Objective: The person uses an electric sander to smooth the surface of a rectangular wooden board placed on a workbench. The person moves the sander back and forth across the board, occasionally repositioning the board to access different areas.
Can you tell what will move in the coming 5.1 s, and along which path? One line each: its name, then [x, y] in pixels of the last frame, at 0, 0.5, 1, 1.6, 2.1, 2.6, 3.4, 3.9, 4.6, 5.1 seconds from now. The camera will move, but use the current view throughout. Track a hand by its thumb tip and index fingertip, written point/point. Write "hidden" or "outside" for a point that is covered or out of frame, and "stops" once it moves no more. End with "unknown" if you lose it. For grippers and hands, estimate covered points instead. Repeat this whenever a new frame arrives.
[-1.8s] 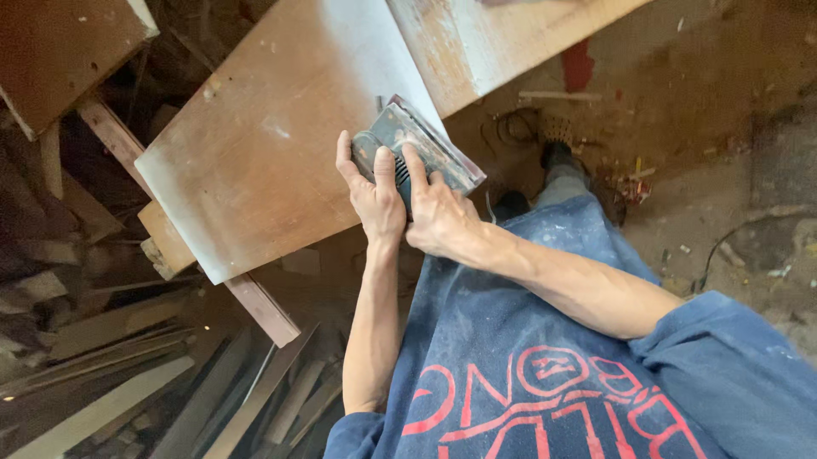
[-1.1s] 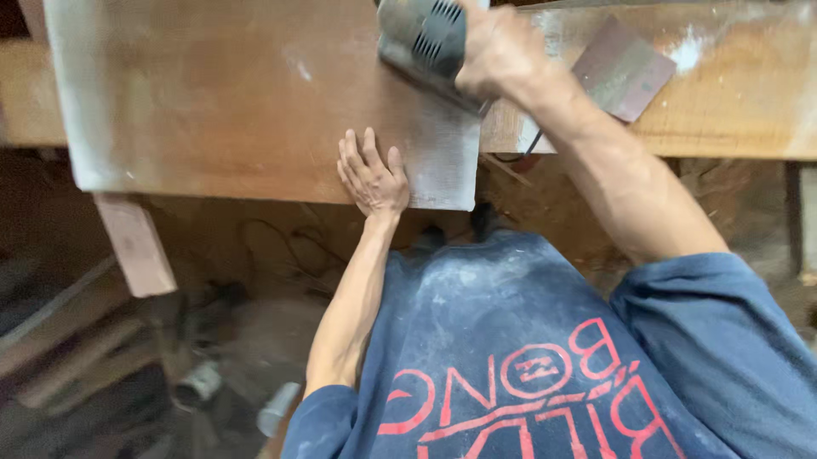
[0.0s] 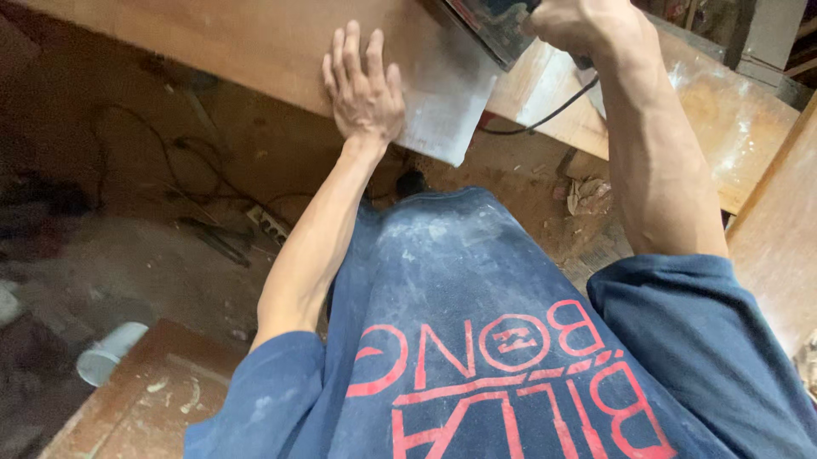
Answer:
gray-teal electric sander: [495, 23] [476, 84] [463, 103] [496, 50] outside outside outside outside outside outside
right hand: [537, 24]/[551, 25] [500, 103]/[514, 55] [495, 138]/[506, 80] [528, 67]/[545, 34] outside outside outside outside outside outside

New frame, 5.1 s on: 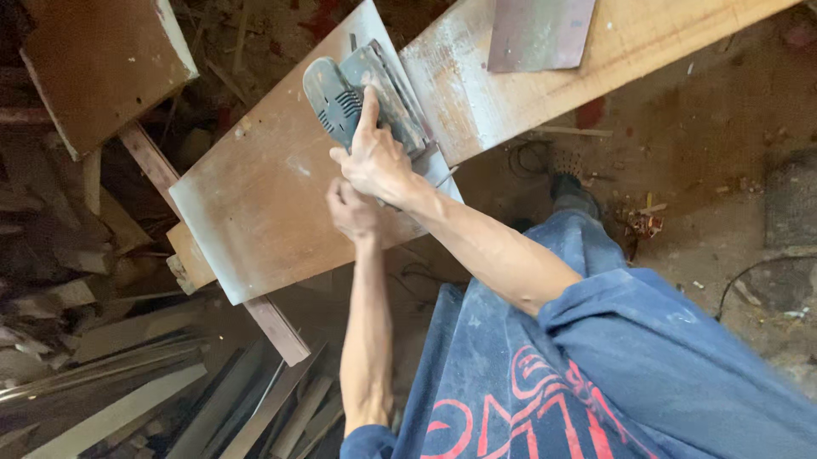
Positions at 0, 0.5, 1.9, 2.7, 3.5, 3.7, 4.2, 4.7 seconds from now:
gray-teal electric sander: [361, 106] [416, 189] [382, 164] [417, 188] [434, 215] [426, 182] [423, 152] [462, 214]
left hand: [345, 180]/[340, 174] [387, 166]/[373, 144] [357, 130]/[351, 113] [383, 159]/[376, 145] [391, 193]/[389, 196] [379, 164]/[382, 165] [368, 139]/[383, 145] [414, 201]/[425, 206]
right hand: [335, 151]/[381, 83] [380, 247]/[422, 181] [348, 215]/[394, 154] [390, 248]/[422, 178] [451, 255]/[430, 201] [453, 202]/[431, 164] [457, 152]/[416, 130] [506, 212]/[460, 183]

